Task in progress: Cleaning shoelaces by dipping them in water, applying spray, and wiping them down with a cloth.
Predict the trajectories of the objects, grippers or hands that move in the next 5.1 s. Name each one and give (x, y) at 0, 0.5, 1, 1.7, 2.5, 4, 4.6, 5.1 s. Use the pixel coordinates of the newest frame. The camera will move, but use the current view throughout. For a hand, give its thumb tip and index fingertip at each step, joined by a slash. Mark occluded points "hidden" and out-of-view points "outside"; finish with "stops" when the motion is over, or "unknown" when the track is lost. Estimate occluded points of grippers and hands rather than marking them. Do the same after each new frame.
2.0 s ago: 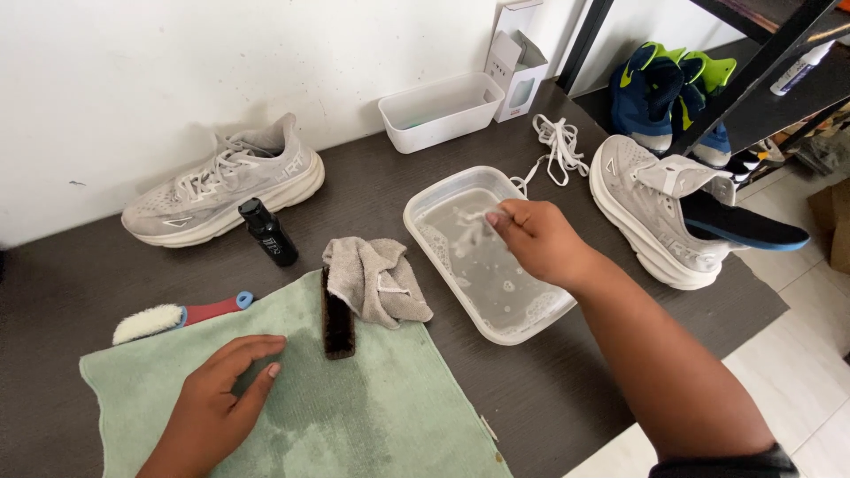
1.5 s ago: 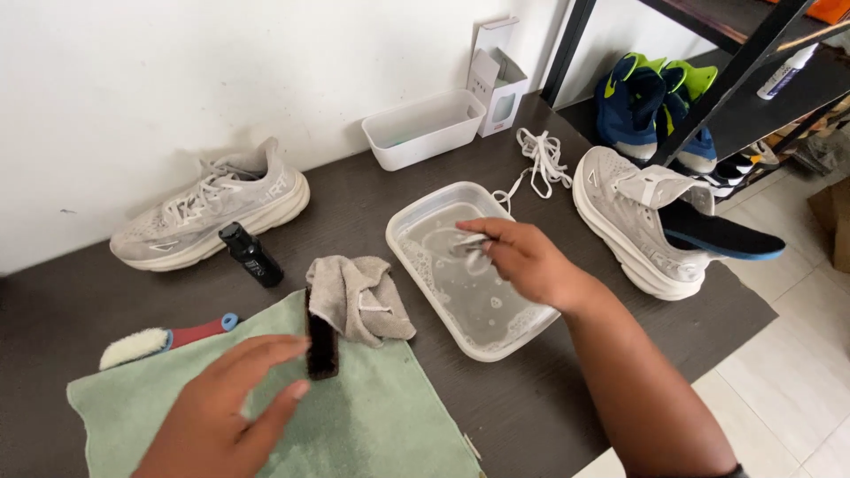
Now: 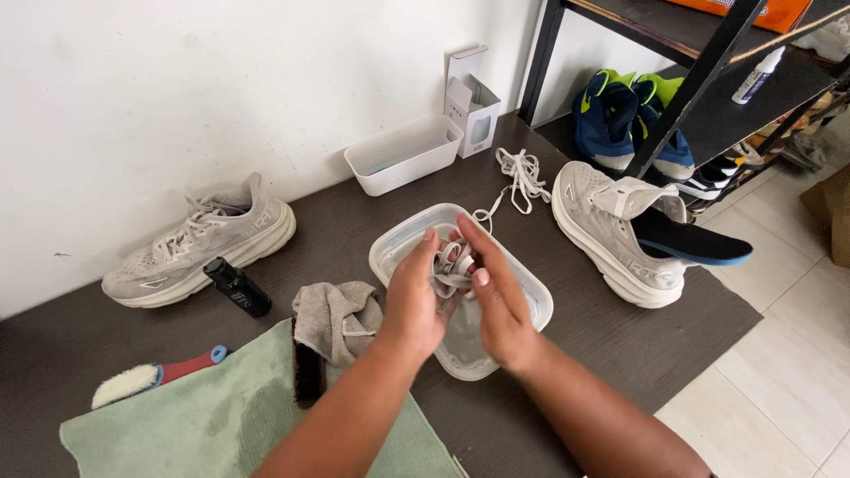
wet white shoelace bundle: (453, 267) (437, 254) (412, 297) hidden hidden hidden (324, 425) hidden
left hand: (431, 231)/(450, 254) (401, 196)/(413, 232) (375, 256)/(406, 265) (238, 434)/(309, 349) (299, 432)/(333, 377) (254, 450)/(308, 386) (267, 471)/(297, 383) (223, 431)/(289, 354)
right hand: (478, 272)/(460, 225) (481, 270)/(451, 248) (454, 285)/(446, 283) outside/(249, 444) (301, 433)/(289, 359) (285, 474)/(278, 402) (323, 420)/(303, 359) (313, 394)/(320, 322)

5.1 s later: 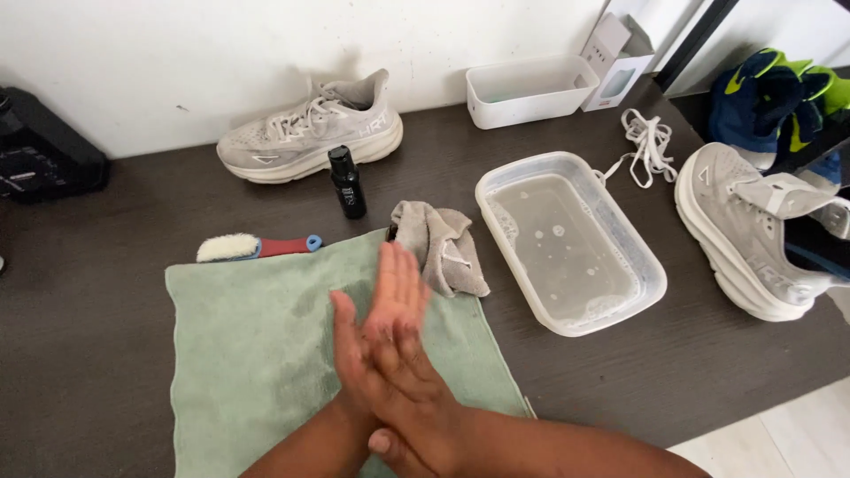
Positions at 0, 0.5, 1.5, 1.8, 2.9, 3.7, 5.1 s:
wet white shoelace bundle: hidden hidden hidden hidden (416, 330) (412, 325) (421, 347)
left hand: (340, 303)/(399, 253) (383, 341)/(400, 274) (345, 325)/(377, 250) (343, 314)/(379, 241) (365, 345)/(415, 283) (344, 320)/(422, 261) (416, 309)/(407, 357)
right hand: (436, 292)/(450, 227) (427, 326)/(418, 250) (408, 378)/(405, 293) (410, 420)/(404, 312) (440, 301)/(439, 224) (422, 356)/(399, 279) (421, 345)/(446, 349)

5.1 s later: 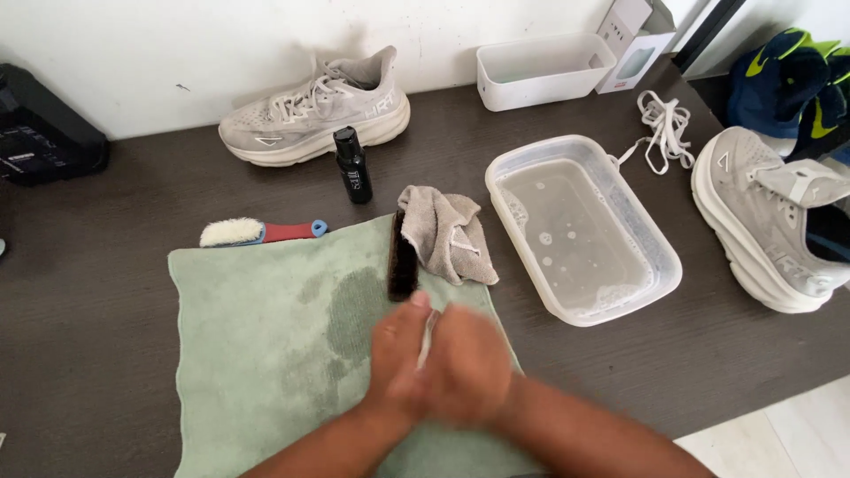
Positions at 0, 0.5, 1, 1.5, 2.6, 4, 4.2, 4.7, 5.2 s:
wet white shoelace bundle: (428, 339) (439, 347) (413, 357) hidden (421, 319) (443, 300) (436, 304) (431, 327) (426, 348)
left hand: (423, 299)/(414, 348) (413, 309)/(435, 350) (404, 298)/(403, 348) (402, 292)/(424, 330) (397, 288)/(430, 332) (409, 286)/(437, 306) (405, 285)/(440, 332) (426, 308)/(432, 340) (413, 305)/(415, 341)
right hand: (428, 337)/(453, 341) (428, 313)/(453, 330) (406, 364)/(439, 373) (420, 314)/(444, 333) (424, 347)/(423, 351) (458, 268)/(462, 276) (450, 282)/(456, 284) (435, 316)/(447, 339) (418, 315)/(447, 339)

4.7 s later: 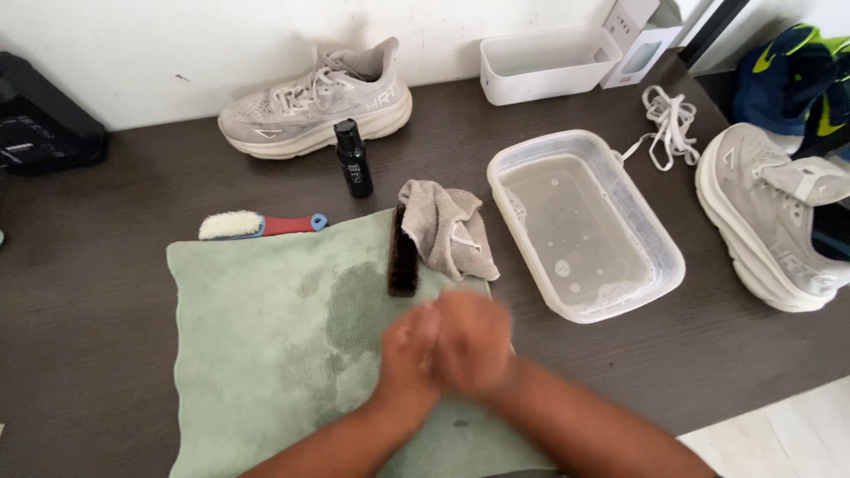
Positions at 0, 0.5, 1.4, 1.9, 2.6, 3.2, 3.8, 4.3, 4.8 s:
wet white shoelace bundle: (431, 324) (426, 344) (433, 331) (431, 330) (428, 329) (414, 328) (419, 328) (422, 326) (423, 347)
left hand: (427, 304)/(432, 337) (413, 301)/(415, 338) (413, 297)/(423, 333) (404, 297)/(424, 333) (423, 309)/(426, 339) (403, 290)/(425, 329) (403, 297)/(412, 330) (412, 316)/(418, 344) (402, 306)/(417, 327)
right hand: (436, 312)/(448, 335) (419, 312)/(447, 335) (423, 297)/(450, 325) (415, 284)/(439, 317) (396, 289)/(427, 324) (412, 340)/(436, 359) (409, 334)/(441, 352) (431, 294)/(455, 324) (412, 318)/(428, 326)

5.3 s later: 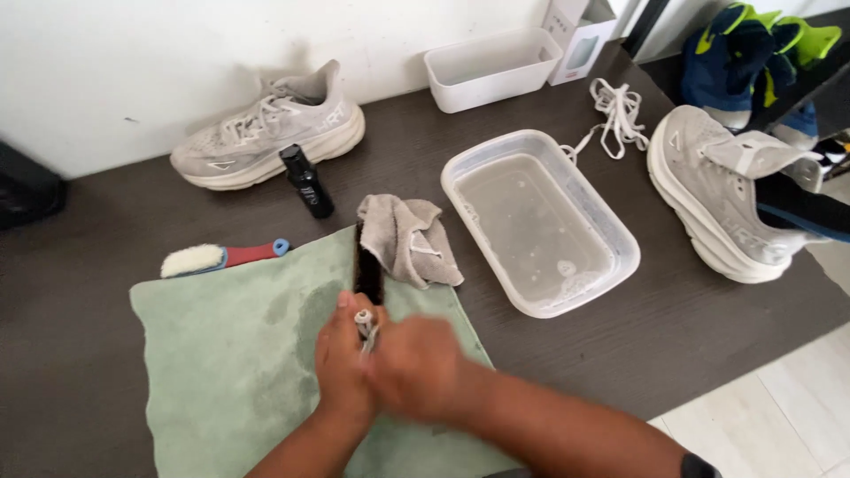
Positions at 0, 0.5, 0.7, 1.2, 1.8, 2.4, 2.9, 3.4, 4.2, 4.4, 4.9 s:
wet white shoelace bundle: (365, 331) (407, 318) (398, 309) (422, 321) (534, 185) hidden hidden (544, 192) (518, 224) (509, 224) (529, 214)
left hand: (344, 295)/(364, 338) (355, 296)/(382, 329) (353, 291)/(374, 312) (402, 320)/(413, 321) (472, 385)/(481, 390) stops
right hand: (372, 359)/(395, 372) (445, 256)/(438, 301) (466, 258)/(423, 295) (398, 326)/(400, 303) (516, 189)/(531, 174) (519, 239)/(503, 192) (513, 193)/(541, 219) (539, 161)/(532, 187) (501, 241)/(504, 187) (508, 238)/(503, 215) (531, 191)/(547, 223)

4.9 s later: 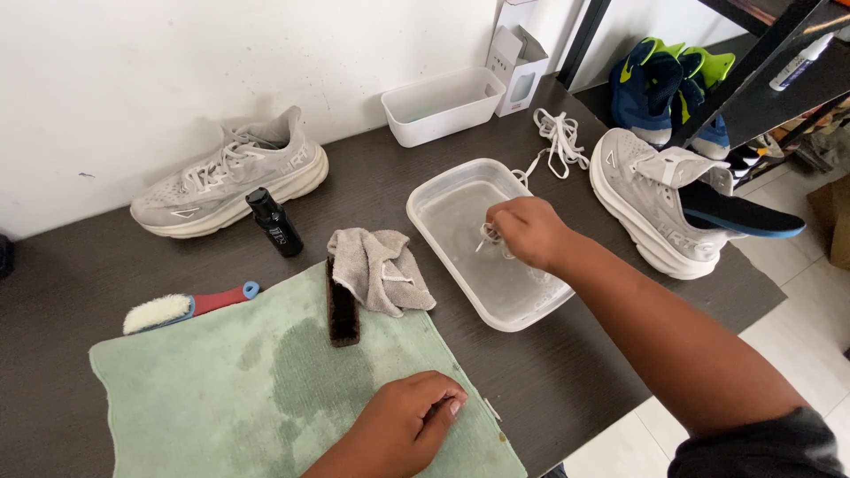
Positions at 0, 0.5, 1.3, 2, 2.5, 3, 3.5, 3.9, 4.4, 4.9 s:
wet white shoelace bundle: (493, 235) (500, 213) hidden hidden hidden hidden hidden (507, 194) (528, 211) (483, 297)
crumpled grey cloth: (379, 271) (379, 271) (379, 271) (379, 271) (379, 271) (379, 271) (379, 271) (379, 271) (385, 257) (327, 240)
left hand: (452, 403)/(462, 407) (456, 406)/(463, 407) (454, 405)/(459, 410) (454, 407)/(458, 413) (454, 408)/(458, 410) (455, 407)/(458, 410) (452, 404)/(462, 387) (413, 364)/(405, 339) (380, 273)/(380, 248) (260, 236)/(280, 197)
right hand: (492, 214)/(510, 242) (483, 216)/(487, 214) (484, 185)/(511, 227) (481, 194)/(510, 229) (483, 193)/(508, 230) (482, 194)/(507, 229) (479, 185)/(493, 222) (521, 204)/(493, 189) (526, 232)/(518, 201) (477, 312)/(462, 280)

